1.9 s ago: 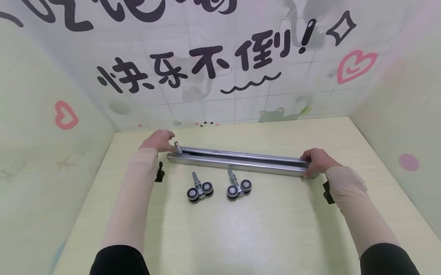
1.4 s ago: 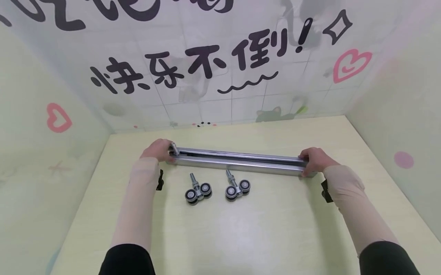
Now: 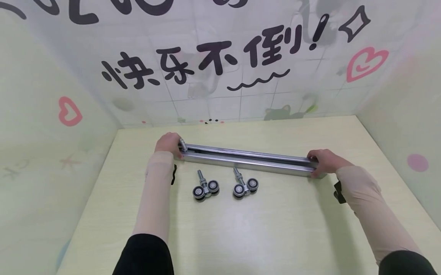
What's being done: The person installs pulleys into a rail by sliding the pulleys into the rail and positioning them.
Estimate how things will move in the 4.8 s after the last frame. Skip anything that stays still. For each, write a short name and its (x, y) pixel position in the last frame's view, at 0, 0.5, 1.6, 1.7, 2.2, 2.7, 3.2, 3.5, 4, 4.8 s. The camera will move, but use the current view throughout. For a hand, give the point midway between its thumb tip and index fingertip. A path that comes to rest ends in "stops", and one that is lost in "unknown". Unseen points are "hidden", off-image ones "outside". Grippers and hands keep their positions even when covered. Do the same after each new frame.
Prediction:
four-wheel metal pulley with bolt: (245, 186) (245, 186) (245, 186) (245, 186) (243, 187) (243, 186) (245, 188) (246, 191) (247, 199) (249, 201)
right hand: (302, 168) (274, 154) (233, 175) (231, 176) (232, 176) (233, 176) (232, 177) (235, 179) (242, 192) (244, 196)

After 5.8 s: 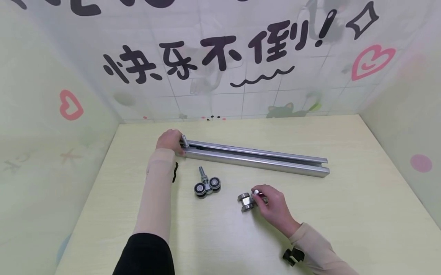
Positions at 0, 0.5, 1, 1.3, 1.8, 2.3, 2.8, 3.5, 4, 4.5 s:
four-wheel metal pulley with bolt: (252, 199) (253, 199) (253, 200) (252, 200) (253, 200) (266, 194) (284, 189) (309, 186) (331, 186) (346, 187)
right hand: (247, 193) (248, 193) (247, 195) (247, 195) (248, 195) (262, 188) (281, 183) (309, 179) (333, 179) (347, 178)

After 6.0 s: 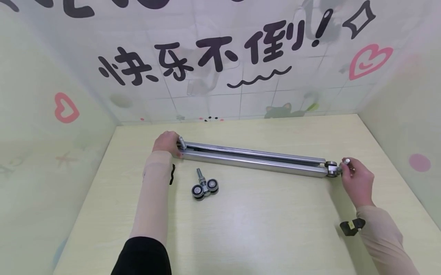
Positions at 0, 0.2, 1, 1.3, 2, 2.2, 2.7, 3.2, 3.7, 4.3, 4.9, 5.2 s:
four-wheel metal pulley with bolt: (338, 169) (337, 169) (331, 168) (328, 168) (322, 166) (320, 165) (316, 164) (309, 163) (303, 162) stops
right hand: (337, 162) (335, 161) (329, 161) (326, 160) (320, 159) (318, 158) (312, 158) (304, 158) (298, 158) (296, 158) (301, 165) (302, 166)

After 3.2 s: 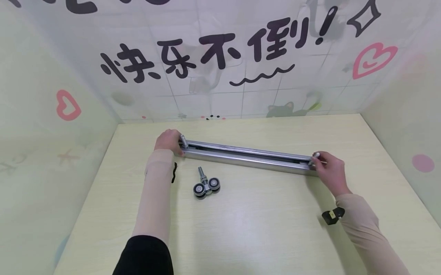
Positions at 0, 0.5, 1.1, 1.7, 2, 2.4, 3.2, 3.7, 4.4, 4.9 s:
left hand: (177, 150) (177, 150) (178, 150) (178, 150) (177, 150) (177, 151) (194, 133) (238, 132) (295, 147) (304, 159)

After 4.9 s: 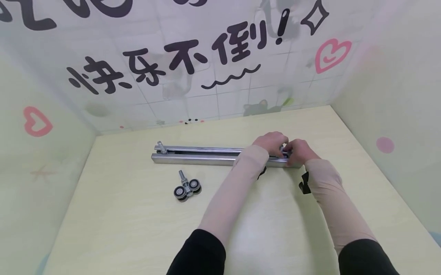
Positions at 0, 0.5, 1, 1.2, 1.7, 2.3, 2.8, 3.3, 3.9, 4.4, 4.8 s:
four-wheel metal pulley with bolt: (283, 150) (284, 154) (285, 153) (286, 153) (283, 154) (274, 153) (264, 153) (254, 152) (248, 153) (240, 152) (235, 152)
left hand: (277, 153) (276, 155) (276, 152) (276, 152) (273, 152) (265, 152) (255, 151) (246, 151) (241, 151) (232, 151) (228, 151)

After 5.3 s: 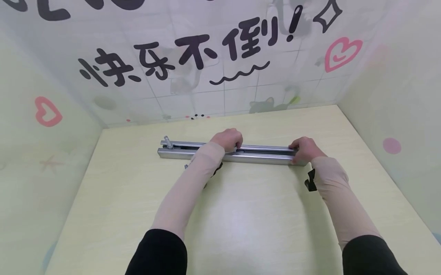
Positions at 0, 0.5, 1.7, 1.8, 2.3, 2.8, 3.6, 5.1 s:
left hand: (229, 148) (228, 147) (202, 144) (195, 143) (161, 138) (161, 149) (164, 154) (164, 153)
right hand: (284, 155) (284, 155) (284, 155) (284, 155) (284, 155) (284, 155) (284, 156) (190, 159)

